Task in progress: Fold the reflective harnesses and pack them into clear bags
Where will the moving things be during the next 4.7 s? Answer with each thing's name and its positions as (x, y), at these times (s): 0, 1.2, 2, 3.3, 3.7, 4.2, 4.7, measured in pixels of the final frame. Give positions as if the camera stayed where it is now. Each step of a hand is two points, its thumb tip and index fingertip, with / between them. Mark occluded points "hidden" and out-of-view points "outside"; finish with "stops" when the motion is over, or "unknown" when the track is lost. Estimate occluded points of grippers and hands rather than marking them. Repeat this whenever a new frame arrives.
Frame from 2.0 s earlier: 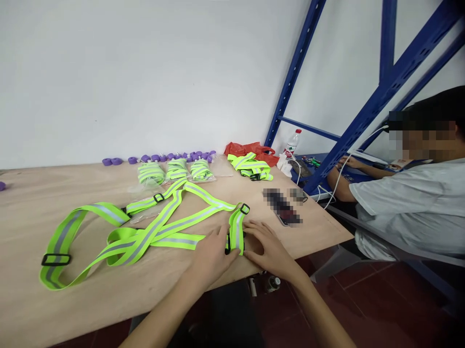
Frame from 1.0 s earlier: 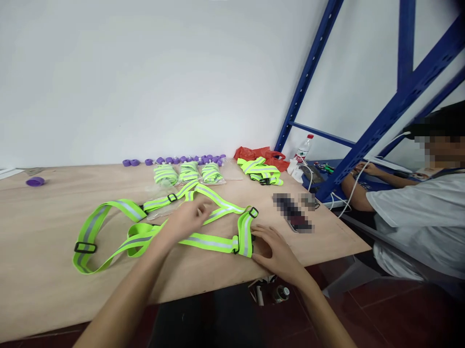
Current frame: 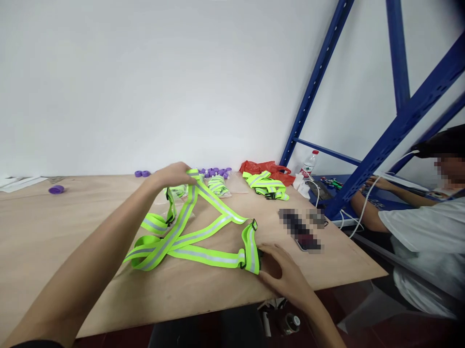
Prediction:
neon yellow reflective harness with black buckles: (183, 224) (199, 194) (200, 182) (200, 231) (199, 235) (214, 220) (213, 224)
left hand: (196, 182)/(189, 182) (226, 52)/(209, 73) (152, 84)/(152, 28) (86, 121)/(100, 102) (91, 140)/(111, 139) (172, 165)/(177, 163) (199, 246)/(202, 252)
right hand: (261, 270)/(256, 248) (263, 236)/(271, 216) (274, 161)/(264, 171) (286, 181)/(287, 185) (294, 201)/(289, 200) (257, 207)/(260, 209) (281, 235)/(279, 232)

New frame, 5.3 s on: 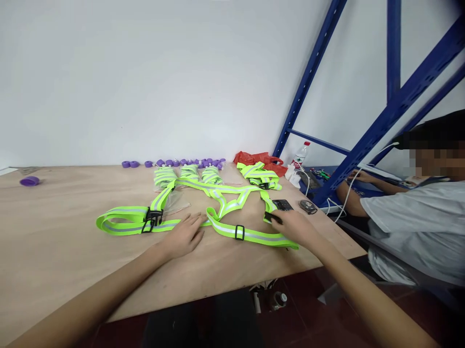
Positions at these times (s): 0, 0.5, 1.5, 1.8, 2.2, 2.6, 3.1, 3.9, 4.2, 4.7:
neon yellow reflective harness with black buckles: (214, 215) (202, 225) (202, 227) (203, 224) (206, 221) (207, 223) (208, 224) (200, 233) (204, 231) (205, 228)
left hand: (201, 232)/(209, 220) (162, 263)/(177, 243) (241, 275)/(247, 268) (255, 288)/(246, 264) (232, 261)/(246, 262) (230, 281)/(250, 264) (236, 296)/(245, 263) (234, 295)/(243, 266) (233, 292)/(242, 265) (231, 289)/(243, 263)
right hand: (274, 218)/(272, 219) (326, 195)/(329, 198) (265, 236)/(263, 235) (274, 241)/(270, 240) (275, 235)/(275, 236) (278, 228)/(289, 232) (297, 216)/(288, 216) (276, 225)/(277, 224) (290, 230)/(285, 216) (279, 235)/(277, 215)

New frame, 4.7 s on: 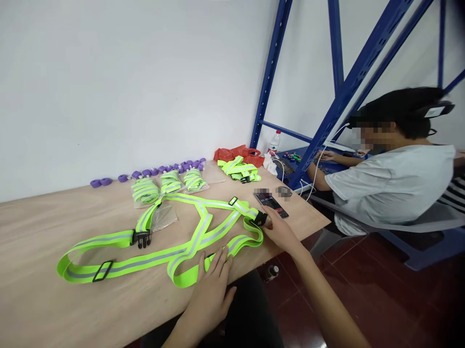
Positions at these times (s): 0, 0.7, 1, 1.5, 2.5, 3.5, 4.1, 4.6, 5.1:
left hand: (228, 285)/(235, 259) (222, 286)/(234, 259) (230, 267)/(231, 260) (262, 258)/(264, 239) (259, 210)/(272, 203) (260, 212)/(259, 203) (253, 200)/(252, 191) (244, 202)/(248, 197) (251, 195)/(247, 206)
right hand: (263, 225)/(259, 208) (286, 200)/(286, 196) (284, 197)/(286, 191) (286, 216)/(285, 206) (276, 207)/(273, 194) (263, 207)/(263, 194) (260, 209)/(259, 195) (261, 206)/(262, 193) (254, 211)/(252, 193)

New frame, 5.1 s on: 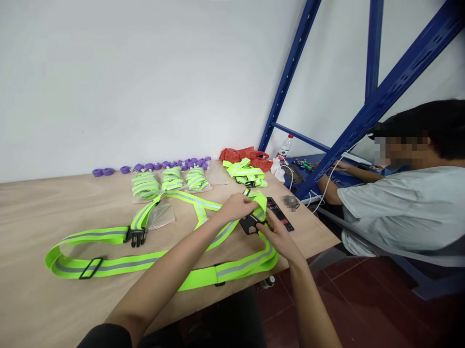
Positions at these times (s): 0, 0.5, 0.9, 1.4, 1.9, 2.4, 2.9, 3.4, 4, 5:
neon yellow reflective harness with black buckles: (195, 232) (191, 232) (193, 235) (192, 239) (189, 240) (189, 238) (189, 241) (187, 243) stops
left hand: (256, 204)/(250, 216) (256, 199)/(253, 203) (251, 208)/(246, 218) (240, 237)/(234, 249) (218, 242)/(219, 255) (221, 254)/(211, 264) (214, 262)/(208, 267) (216, 260)/(205, 263) (218, 247)/(216, 238) (219, 252)/(222, 247)
right hand: (257, 222)/(256, 202) (251, 224)/(248, 215) (258, 225)/(256, 214) (276, 244)/(272, 238) (249, 239)/(244, 237) (258, 247)/(250, 236) (261, 248)/(254, 237) (247, 257)/(247, 244) (247, 247)/(246, 248) (245, 253)/(245, 253)

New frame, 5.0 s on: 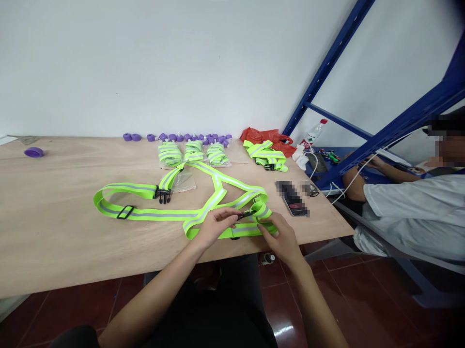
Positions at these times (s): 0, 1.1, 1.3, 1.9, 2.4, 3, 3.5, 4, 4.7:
left hand: (239, 216)/(241, 214) (239, 238)/(247, 233) (237, 234)/(243, 229) (232, 232)/(237, 227) (231, 239)/(236, 231) (231, 232)/(232, 225) (226, 233)/(227, 225) (231, 235)/(234, 218) (238, 237)/(240, 213)
right hand: (262, 223)/(261, 223) (272, 222)/(263, 225) (276, 214)/(271, 217) (275, 222)/(271, 221) (278, 209)/(272, 208) (271, 219)/(267, 209) (270, 206)/(276, 206) (272, 205)/(279, 208) (272, 205)/(274, 208)

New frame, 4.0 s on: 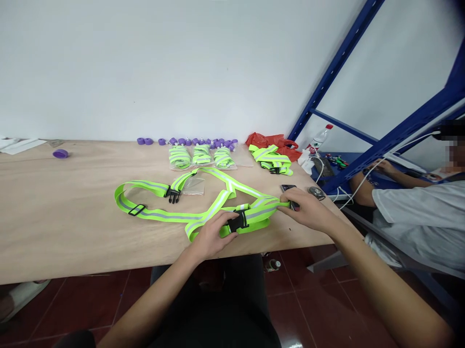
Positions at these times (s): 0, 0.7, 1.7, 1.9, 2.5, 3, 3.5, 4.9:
left hand: (236, 233)/(239, 217) (244, 236)/(245, 213) (257, 233)/(240, 235) (260, 238)/(244, 234) (253, 226)/(260, 223) (253, 234)/(255, 231) (254, 237)/(263, 233) (251, 245)/(258, 231)
right hand: (276, 205)/(284, 209) (277, 205)/(279, 207) (260, 237)/(259, 229) (262, 234)/(260, 224) (270, 230)/(265, 227) (291, 220)/(289, 218) (308, 211)/(307, 208) (311, 194)/(317, 198)

